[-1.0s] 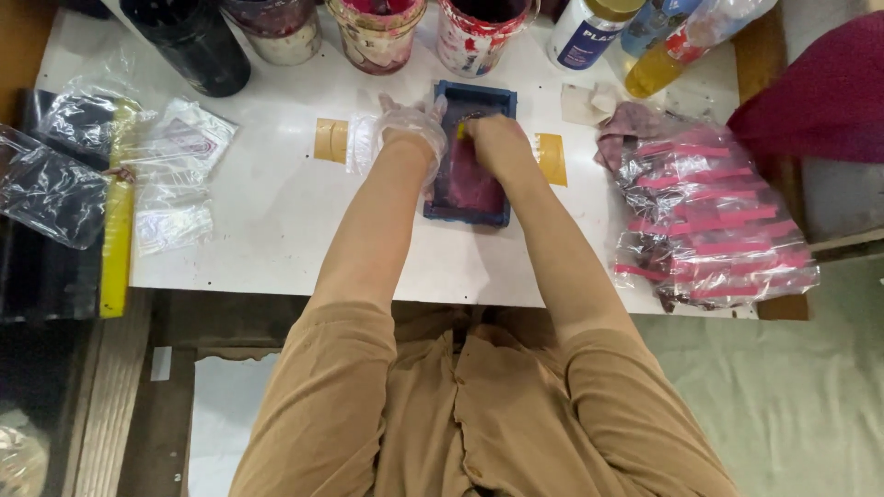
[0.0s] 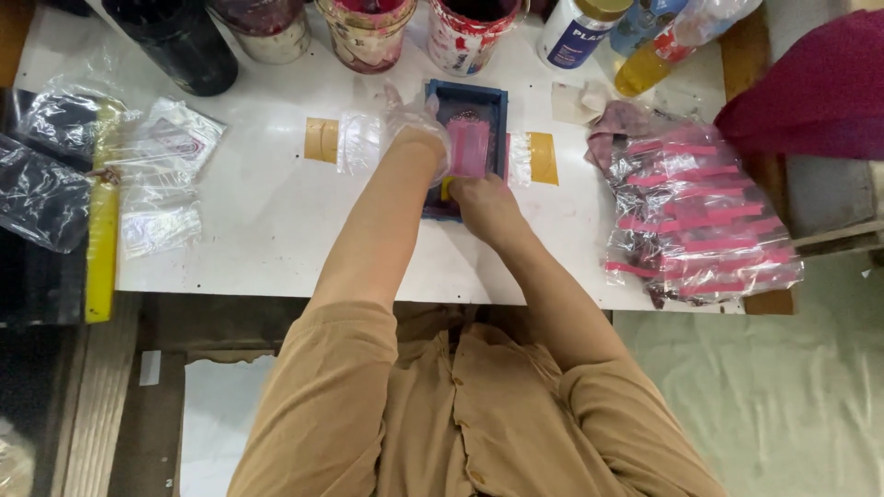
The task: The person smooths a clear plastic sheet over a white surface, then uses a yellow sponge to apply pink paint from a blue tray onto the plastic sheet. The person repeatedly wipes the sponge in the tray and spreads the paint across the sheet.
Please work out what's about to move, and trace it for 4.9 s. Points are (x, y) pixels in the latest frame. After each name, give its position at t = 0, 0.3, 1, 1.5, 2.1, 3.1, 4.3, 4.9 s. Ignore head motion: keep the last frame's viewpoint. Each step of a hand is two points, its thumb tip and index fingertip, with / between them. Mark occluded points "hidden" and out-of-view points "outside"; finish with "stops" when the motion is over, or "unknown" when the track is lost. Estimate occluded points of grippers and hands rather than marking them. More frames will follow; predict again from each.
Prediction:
blue rectangular screen-printing tray: (466, 150) (463, 153) (467, 153) (465, 155) (469, 150) (465, 148) (468, 139) (559, 122)
yellow sponge squeegee: (449, 189) (463, 160) (459, 145) (455, 135) (464, 175) (474, 205) (479, 199) (563, 181)
left hand: (429, 164)/(448, 120) (430, 164)/(447, 127) (435, 159)/(451, 124) (440, 149)/(449, 117) (455, 156)/(455, 113) (401, 147)/(382, 117) unknown
right hand: (465, 193)/(454, 198) (482, 168)/(465, 154) (474, 119)/(462, 114) (473, 139)/(459, 139) (469, 192)/(461, 175) (496, 194)/(507, 182) (498, 186)/(504, 179) (580, 176)/(574, 174)

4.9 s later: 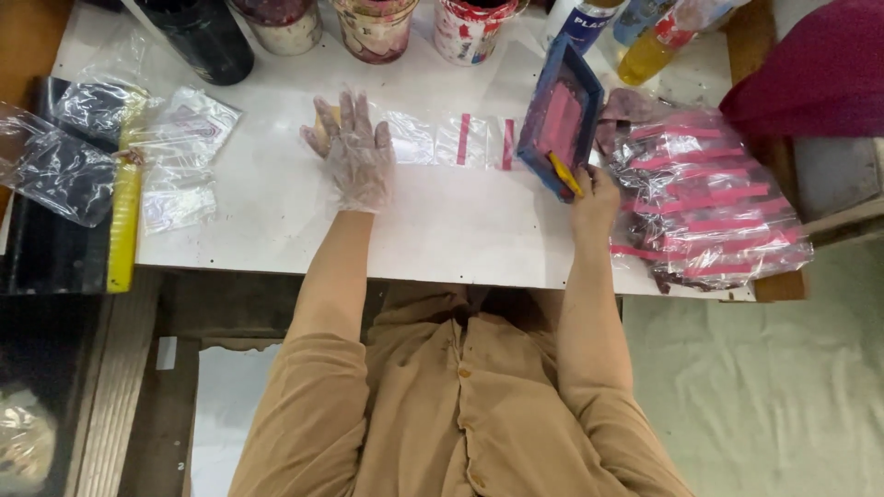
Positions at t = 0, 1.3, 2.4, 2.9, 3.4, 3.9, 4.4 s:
blue rectangular screen-printing tray: (561, 117) (422, 129) stops
yellow sponge squeegee: (565, 174) (428, 185) (428, 185) (428, 185) (427, 187) (423, 185) (427, 161)
left hand: (384, 125)/(360, 95) (394, 151)/(381, 137) (373, 142)/(369, 137) (381, 149)/(369, 128) (382, 189)/(388, 87) stops
right hand: (582, 169)/(576, 167) (443, 171)/(458, 155) (471, 175)/(463, 165) (465, 179)/(462, 162) (416, 206)/(429, 189) (422, 196)/(427, 194) (436, 155)/(428, 152)

